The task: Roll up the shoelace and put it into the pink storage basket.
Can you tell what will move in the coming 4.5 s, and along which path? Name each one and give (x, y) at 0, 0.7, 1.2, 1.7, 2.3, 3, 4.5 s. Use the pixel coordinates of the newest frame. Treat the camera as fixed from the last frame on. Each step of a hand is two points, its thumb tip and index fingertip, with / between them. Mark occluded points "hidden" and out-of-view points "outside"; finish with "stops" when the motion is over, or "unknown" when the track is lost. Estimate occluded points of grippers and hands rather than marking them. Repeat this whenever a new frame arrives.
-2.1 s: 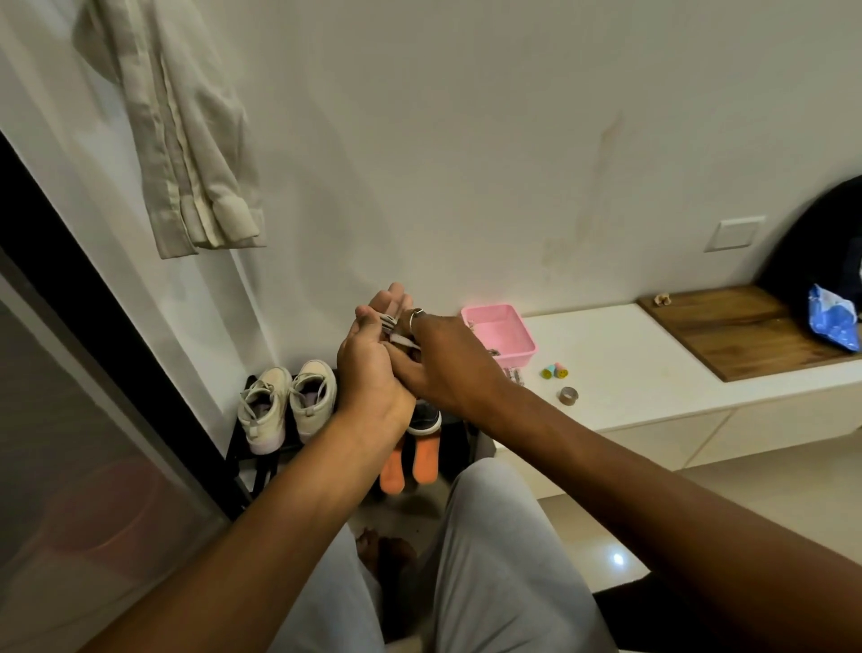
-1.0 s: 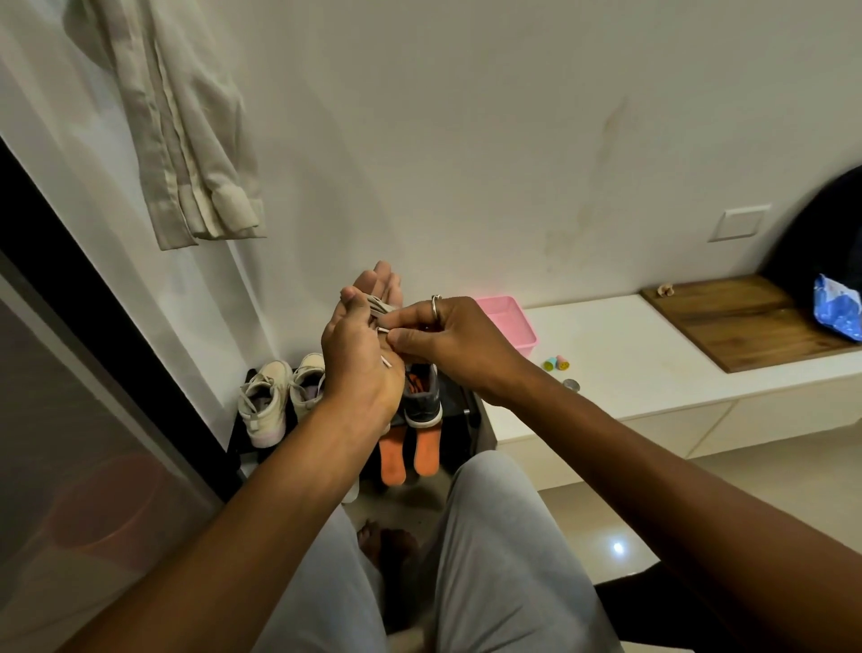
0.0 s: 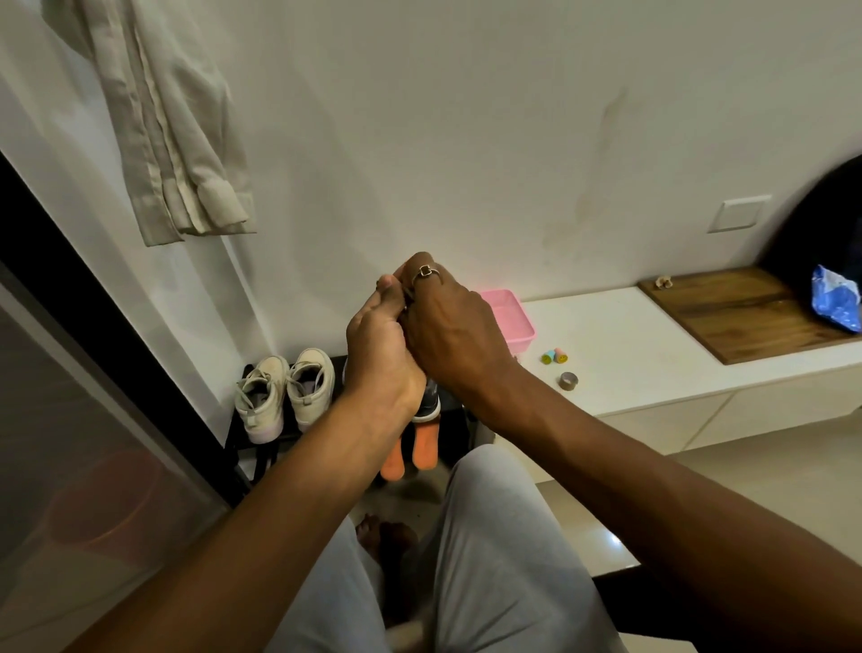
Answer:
grey-white shoelace: (385, 302) (384, 293) (379, 288) (390, 311) (416, 323) (419, 335) (418, 365)
left hand: (397, 283)/(421, 270) (370, 275)/(385, 255) (371, 276)/(387, 258) (377, 301)/(393, 281) (423, 336)/(445, 321) (410, 349)/(424, 352) (420, 354)/(413, 339)
right hand: (393, 288)/(407, 292) (399, 319)/(396, 284) (395, 310)/(398, 293) (381, 323)/(392, 306) (428, 339)/(430, 335) (413, 341)/(421, 341) (422, 356)/(424, 340)

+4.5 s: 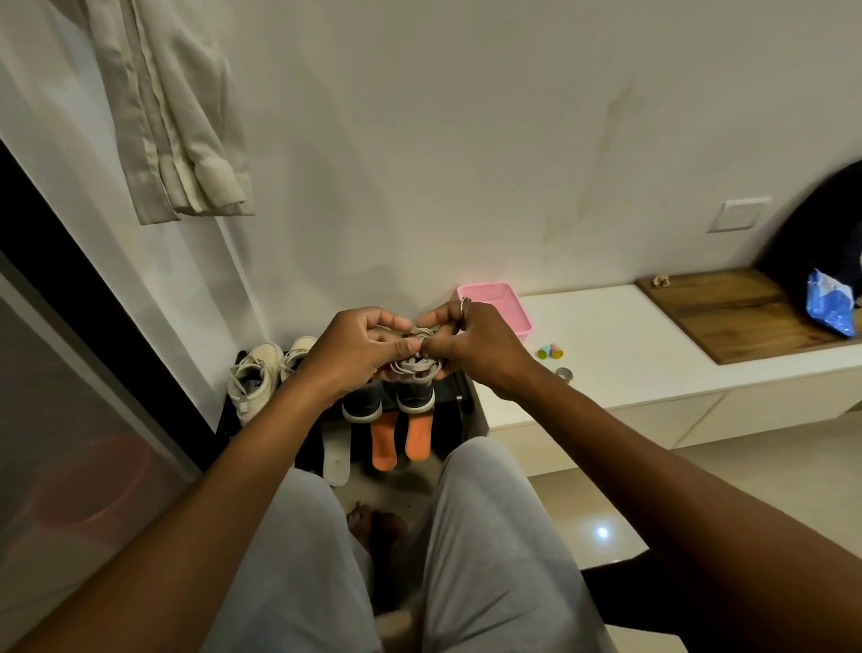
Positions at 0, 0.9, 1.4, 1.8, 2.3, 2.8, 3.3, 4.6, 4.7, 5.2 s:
grey-white shoelace: (416, 354) (477, 314) (488, 319) (486, 336) stops
small battery: (514, 357) (514, 357) (514, 357) (514, 357) (514, 357) (514, 357) (513, 353) (473, 306) stops
left hand: (418, 344)/(411, 329) (478, 307)/(472, 303) (491, 306)/(486, 304) (482, 322)/(477, 322) (481, 311)/(482, 310) (486, 322)/(486, 319) (486, 333)/(485, 330) (476, 324)/(470, 322) (475, 325)/(469, 321) (470, 324)/(462, 322)
right hand: (420, 346)/(422, 330) (476, 305)/(486, 296) (490, 307)/(498, 304) (490, 329)/(491, 328) (497, 316)/(497, 316) (528, 342)/(531, 346) (517, 356)/(521, 362) (471, 311)/(473, 312) (468, 309)/(473, 311) (469, 312)/(479, 300)

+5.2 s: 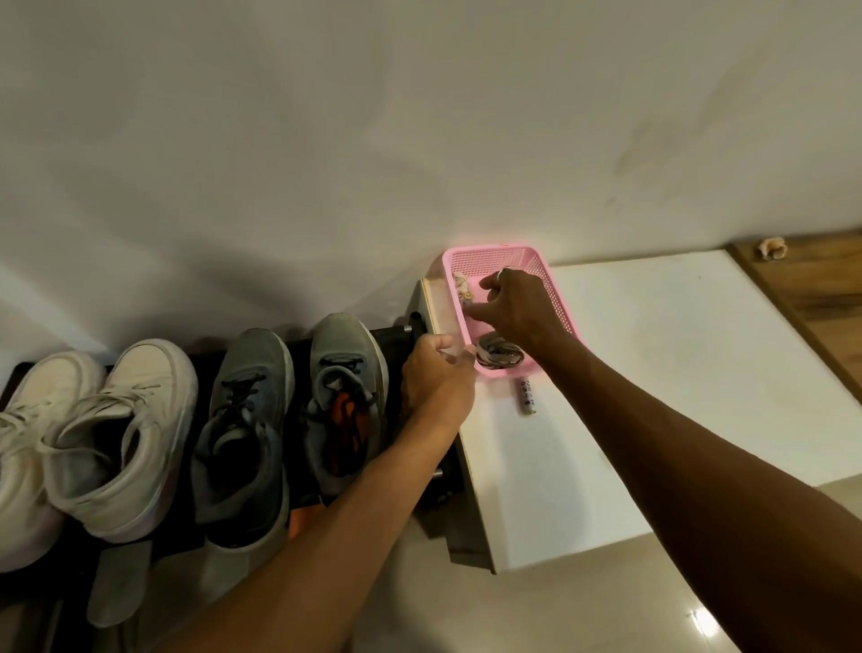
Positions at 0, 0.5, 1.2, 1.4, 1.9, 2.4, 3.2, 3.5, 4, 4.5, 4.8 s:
small battery: (525, 394) (525, 394) (538, 393) (544, 358) (477, 321) stops
small teal and green bottle: (597, 394) (597, 394) (597, 394) (597, 394) (597, 394) (597, 394) (597, 394) (597, 394) (583, 385) (593, 371) (567, 291)
left hand: (469, 344)/(452, 335) (469, 356)/(459, 353) (477, 359)/(469, 360) (477, 356)/(469, 360) (476, 356)/(464, 352) (476, 357)/(465, 351) (479, 348)/(471, 350) (476, 348)/(469, 350) stops
right hand: (465, 306)/(485, 280) (552, 363)/(580, 384) (551, 409)/(558, 420) (548, 361)/(562, 365) (480, 318)/(484, 312) (468, 317)/(475, 309) (610, 359)/(612, 359) (602, 382)/(612, 391) (580, 381)/(599, 385) (585, 373)/(607, 397) (560, 292)/(567, 294)

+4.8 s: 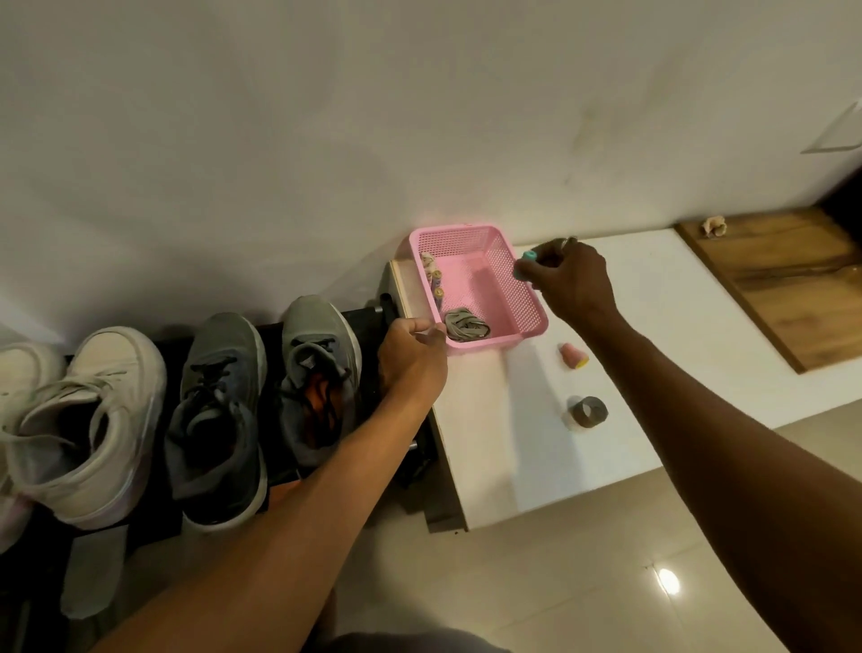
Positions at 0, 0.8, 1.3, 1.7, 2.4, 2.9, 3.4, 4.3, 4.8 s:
small teal and green bottle: (525, 265) (471, 263) stops
small pink and yellow bottle: (574, 355) (574, 355) (574, 355) (572, 348) hidden hidden (477, 281) stops
small brown tape roll: (589, 412) (589, 412) (589, 412) (589, 412) (589, 412) (589, 412) (589, 412) (549, 303) hidden
left hand: (437, 321)/(431, 321) (432, 323)/(425, 318) (449, 317)/(439, 320) (447, 319)/(437, 320) (441, 319)/(434, 319) (442, 319)/(434, 318) (455, 325)/(446, 321) (454, 325)/(439, 322) (435, 328)/(423, 315)
right hand: (519, 267)/(526, 269) (479, 257)/(493, 240) (569, 328)/(577, 328) (572, 348)/(569, 349) (472, 271)/(486, 277) (475, 276)/(494, 269) (566, 334)/(575, 327) (551, 307)/(548, 290) (488, 305)/(491, 288)

